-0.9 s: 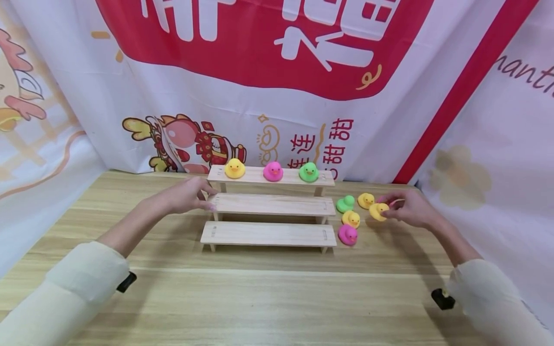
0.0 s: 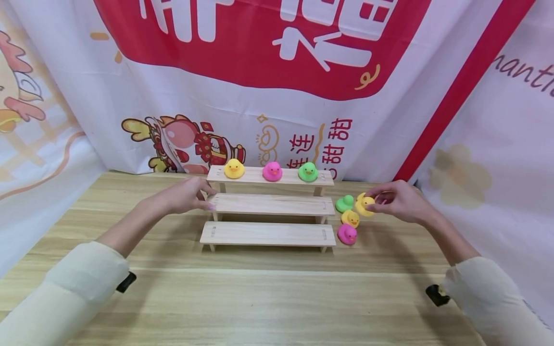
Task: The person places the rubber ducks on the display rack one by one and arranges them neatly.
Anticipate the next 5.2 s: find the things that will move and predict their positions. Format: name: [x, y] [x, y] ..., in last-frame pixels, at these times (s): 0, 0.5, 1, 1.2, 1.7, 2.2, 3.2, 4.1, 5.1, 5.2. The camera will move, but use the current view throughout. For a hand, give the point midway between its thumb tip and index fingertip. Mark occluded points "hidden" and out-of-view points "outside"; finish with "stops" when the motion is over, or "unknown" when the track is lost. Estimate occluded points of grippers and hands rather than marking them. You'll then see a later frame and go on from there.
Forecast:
yellow rubber duck: [365, 207] [359, 203] [353, 201] [348, 199] [341, 196] [329, 198] [293, 201] [267, 203] [236, 202] [234, 202]
right hand: [361, 205] [354, 201] [349, 199] [346, 196] [339, 194] [326, 196] [290, 199] [264, 202] [229, 199] [227, 199]

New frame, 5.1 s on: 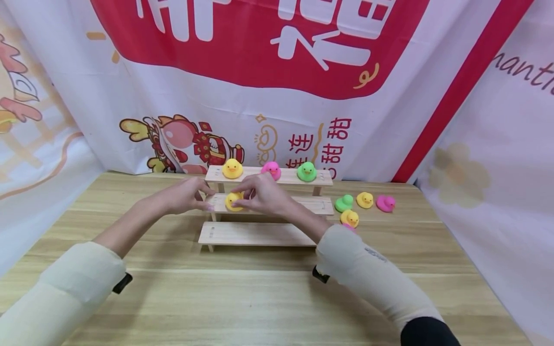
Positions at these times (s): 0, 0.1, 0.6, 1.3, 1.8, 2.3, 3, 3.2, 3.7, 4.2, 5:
yellow rubber duck: [350, 218] [350, 218] [350, 218] [350, 218] [350, 218] [350, 218] [350, 218] [350, 218] [350, 220] [351, 218] [349, 206]
right hand: [227, 200] [226, 199] [224, 198] [228, 196] [261, 196] [302, 200] [343, 207] [346, 213] [347, 218] [348, 216] [346, 203]

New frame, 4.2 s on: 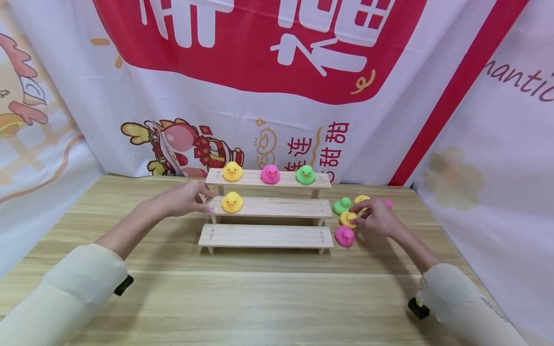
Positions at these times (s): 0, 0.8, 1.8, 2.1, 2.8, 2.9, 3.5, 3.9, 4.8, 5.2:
yellow rubber duck: [349, 219] [347, 207] [339, 203] [336, 202] [324, 203] [322, 203] [307, 202] [299, 202] [279, 205] [275, 204]
right hand: [346, 218] [344, 205] [337, 201] [333, 202] [322, 203] [320, 202] [306, 202] [296, 202] [275, 204] [270, 202]

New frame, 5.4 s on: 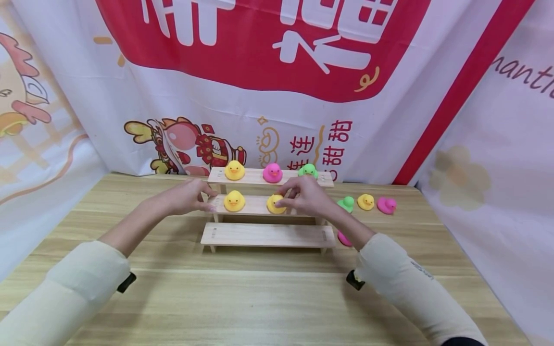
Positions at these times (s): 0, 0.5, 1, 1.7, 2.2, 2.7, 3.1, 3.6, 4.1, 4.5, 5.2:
pink rubber duck: [344, 238] [344, 238] [344, 238] [344, 238] [344, 238] [344, 238] [344, 238] [344, 238] [348, 237] [347, 237] [349, 226]
right hand: [271, 201] [271, 201] [271, 201] [273, 199] [292, 199] [315, 203] [334, 213] [346, 227] [342, 233] [343, 234] [347, 221]

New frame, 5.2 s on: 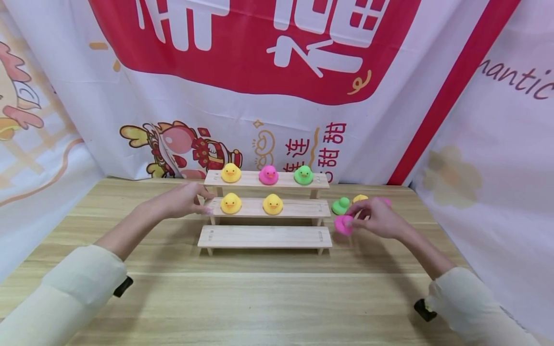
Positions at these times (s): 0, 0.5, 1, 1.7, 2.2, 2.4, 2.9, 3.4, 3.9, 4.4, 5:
pink rubber duck: [344, 225] [343, 209] [331, 205] [315, 207] [311, 207] stops
right hand: [342, 221] [340, 206] [330, 201] [311, 203] [307, 204] [306, 205] [305, 205] [305, 205] [306, 204] [335, 195] [338, 198]

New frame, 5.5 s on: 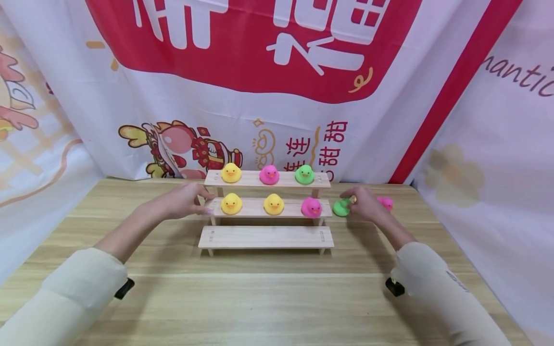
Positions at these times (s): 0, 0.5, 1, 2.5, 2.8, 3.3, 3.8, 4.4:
green rubber duck: [342, 208] [342, 209] [348, 211] [332, 239] [322, 238] [300, 242] [278, 245] [250, 239]
right hand: [340, 202] [340, 205] [346, 209] [327, 235] [317, 233] [297, 239] [273, 243] [244, 239]

